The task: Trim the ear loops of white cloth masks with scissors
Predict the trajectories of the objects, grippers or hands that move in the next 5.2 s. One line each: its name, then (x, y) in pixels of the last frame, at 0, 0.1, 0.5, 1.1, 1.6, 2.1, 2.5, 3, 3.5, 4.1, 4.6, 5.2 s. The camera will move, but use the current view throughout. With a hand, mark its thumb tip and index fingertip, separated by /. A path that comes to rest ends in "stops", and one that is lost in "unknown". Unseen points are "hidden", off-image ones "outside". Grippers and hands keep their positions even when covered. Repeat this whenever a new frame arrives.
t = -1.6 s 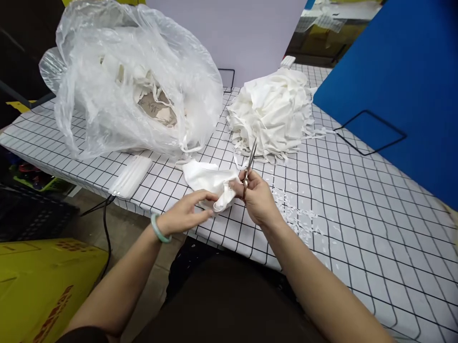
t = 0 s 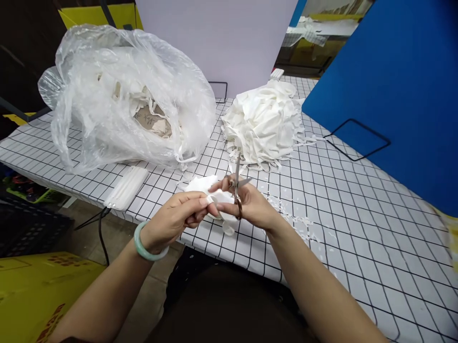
metal scissors with copper handles: (236, 186) (238, 178) (231, 189) (246, 206) (252, 227) (254, 229) (256, 231) (309, 239) (218, 219) (279, 103) (181, 122) (236, 170)
white cloth mask: (212, 197) (211, 198) (209, 194) (211, 193) (215, 192) (216, 192) (216, 192) (226, 198) (211, 202) (277, 84) hidden hidden
left hand: (209, 198)/(215, 215) (213, 205)/(216, 224) (205, 197)/(209, 215) (221, 198)/(230, 216) (238, 214)/(244, 228) (241, 217)/(249, 231) (245, 219)/(253, 233) (269, 221)/(269, 238) (205, 212)/(212, 210) (218, 131)/(225, 125) (191, 136)/(187, 132) (202, 199)/(206, 186)
right hand: (217, 202)/(227, 189) (218, 197)/(227, 190) (216, 208)/(223, 197) (228, 215)/(237, 211) (242, 241)/(261, 245) (242, 240)/(266, 248) (246, 242)/(271, 252) (289, 239)/(289, 242) (216, 220)/(218, 216) (261, 108)/(268, 110) (174, 132)/(177, 128) (225, 174)/(231, 173)

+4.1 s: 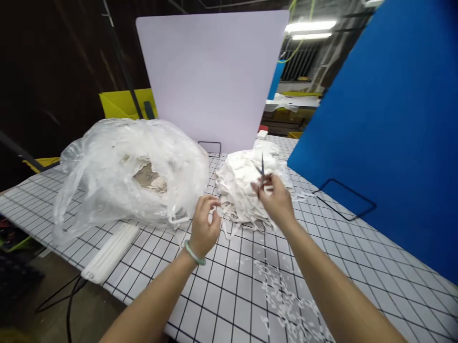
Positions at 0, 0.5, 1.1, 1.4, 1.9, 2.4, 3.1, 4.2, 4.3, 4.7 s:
metal scissors with copper handles: (263, 176) (178, 185) (229, 237) (229, 251) (217, 262) (245, 270) (239, 266) (251, 339) (251, 340) (253, 342)
white cloth mask: hidden hidden (204, 248) (206, 249) (199, 256) (208, 282) (212, 284) (228, 278) stops
white cloth mask: hidden hidden (197, 278) (192, 293) stops
left hand: (210, 198)/(216, 194) (188, 192)/(185, 187) (193, 271)/(197, 255) (173, 249)/(183, 241) (203, 286)/(203, 297) (216, 314)/(220, 316) (210, 322)/(220, 332) (235, 328)/outside (235, 330)/outside (238, 336)/outside
right hand: (248, 179)/(255, 180) (170, 195)/(174, 190) (217, 242)/(224, 237) (219, 259)/(226, 255) (205, 269)/(212, 260) (215, 281)/(221, 274) (218, 277)/(229, 273) outside outside outside

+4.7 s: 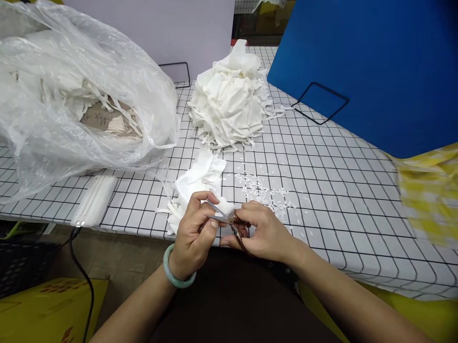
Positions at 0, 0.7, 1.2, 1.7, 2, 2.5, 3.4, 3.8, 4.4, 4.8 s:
metal scissors with copper handles: (232, 221) (293, 211) (243, 182) (230, 130) (234, 80) (215, 109) (199, 157) (220, 201) (225, 210) (226, 211)
white cloth mask: (205, 184) (209, 186) (176, 182) (206, 170) (204, 147) (194, 163) (191, 189) (190, 188) (194, 185) (195, 184)
left hand: (217, 217)/(226, 228) (254, 208)/(257, 221) (130, 134)/(149, 156) (193, 203)/(190, 194) (132, 183)/(137, 173) (194, 176)/(190, 167) (177, 182)/(195, 191) (193, 195)/(206, 209) (207, 205)/(217, 215) (210, 208)/(221, 218)
right hand: (218, 238)/(244, 236) (270, 213)/(274, 215) (212, 199)/(224, 185) (206, 144)/(217, 139) (193, 104)/(210, 101) (180, 141)/(195, 133) (174, 180)/(188, 175) (207, 220)/(225, 214) (211, 229)/(240, 225) (211, 229)/(240, 226)

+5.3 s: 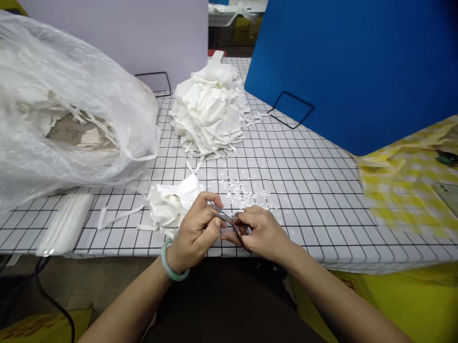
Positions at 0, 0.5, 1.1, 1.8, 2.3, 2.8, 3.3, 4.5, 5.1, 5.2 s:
metal scissors with copper handles: (232, 221) (281, 215) (269, 215) (331, 220) outside (197, 171) (207, 173) (210, 162) (211, 203) (197, 195)
white cloth mask: (185, 196) (195, 194) (208, 226) (228, 274) (200, 105) (196, 111) (196, 111) hidden hidden hidden
white cloth mask: (163, 208) (163, 208) (172, 203) (160, 214) (160, 214) (160, 214) (168, 191) (159, 221) (158, 210) (169, 210)
left hand: (220, 218)/(228, 230) (239, 213)/(242, 227) (172, 216)/(177, 210) (154, 154)/(166, 168) (162, 30)/(170, 29) (154, 173)/(154, 168) (123, 193)/(130, 185) (156, 200)/(150, 203) (164, 209)/(180, 212) (170, 207)/(191, 217)
right hand: (220, 234)/(247, 236) (254, 219)/(261, 214) (237, 225)/(244, 222) (295, 274)/(291, 251) outside (186, 177)/(193, 170) (192, 187)/(198, 180) (183, 183)/(194, 173) (184, 221)/(194, 210) (179, 210)/(187, 200)

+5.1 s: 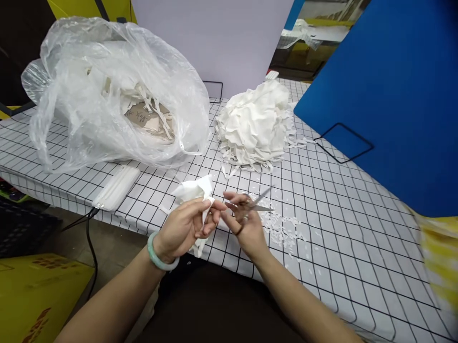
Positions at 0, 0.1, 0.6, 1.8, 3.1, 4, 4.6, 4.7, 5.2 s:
metal scissors with copper handles: (249, 208) (237, 195) (253, 211) (261, 229) (269, 235) (282, 240) (223, 205) (221, 199) (244, 185)
white cloth mask: (195, 198) (203, 202) (221, 218) (205, 212) (207, 211) (221, 232) (213, 231) (214, 230) (219, 224)
left hand: (212, 198)/(223, 206) (220, 198)/(234, 213) (229, 205)/(233, 217) (246, 212)/(253, 223) (262, 223)/(267, 236) (225, 213)/(227, 218) (201, 196)/(202, 199) (199, 197)/(200, 201) (206, 214)/(209, 222)
right hand: (220, 216)/(230, 209) (218, 204)/(226, 197) (231, 213)/(234, 204) (246, 242)/(257, 242) (257, 241)/(281, 255) (252, 239)/(253, 239) (213, 211)/(213, 199) (214, 205)/(214, 198) (228, 188)/(232, 184)

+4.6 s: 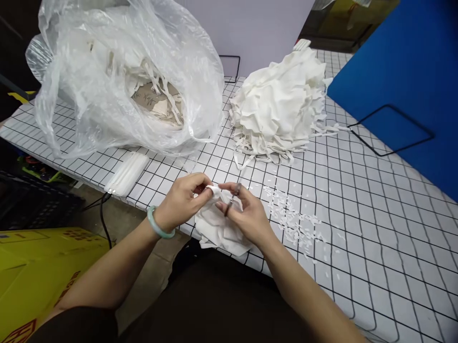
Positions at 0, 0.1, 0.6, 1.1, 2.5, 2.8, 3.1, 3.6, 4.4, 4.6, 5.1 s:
metal scissors with copper handles: (233, 198) (231, 192) (260, 178) (226, 169) (241, 163) (248, 161) (235, 208) (226, 148) (256, 230) stops
white cloth mask: (220, 223) (221, 222) (226, 220) (221, 232) (237, 227) (233, 221) (220, 222) (232, 222) (243, 235) stops
left hand: (209, 187)/(211, 191) (208, 189)/(208, 194) (215, 208)/(218, 217) (217, 187)/(230, 204) (237, 212)/(238, 229) (220, 202)/(222, 215) (215, 188)/(215, 206) (213, 206)/(215, 218) (242, 212)/(246, 230) (243, 215)/(245, 232) (244, 218)/(252, 234)
right hand: (221, 204)/(223, 192) (223, 198)/(223, 191) (241, 182)/(245, 177) (208, 194)/(211, 190) (234, 180)/(233, 176) (240, 175)/(241, 167) (212, 209)/(224, 200) (205, 173)/(209, 169) (239, 244)/(261, 251) (238, 246)/(265, 254) (238, 245)/(267, 253)

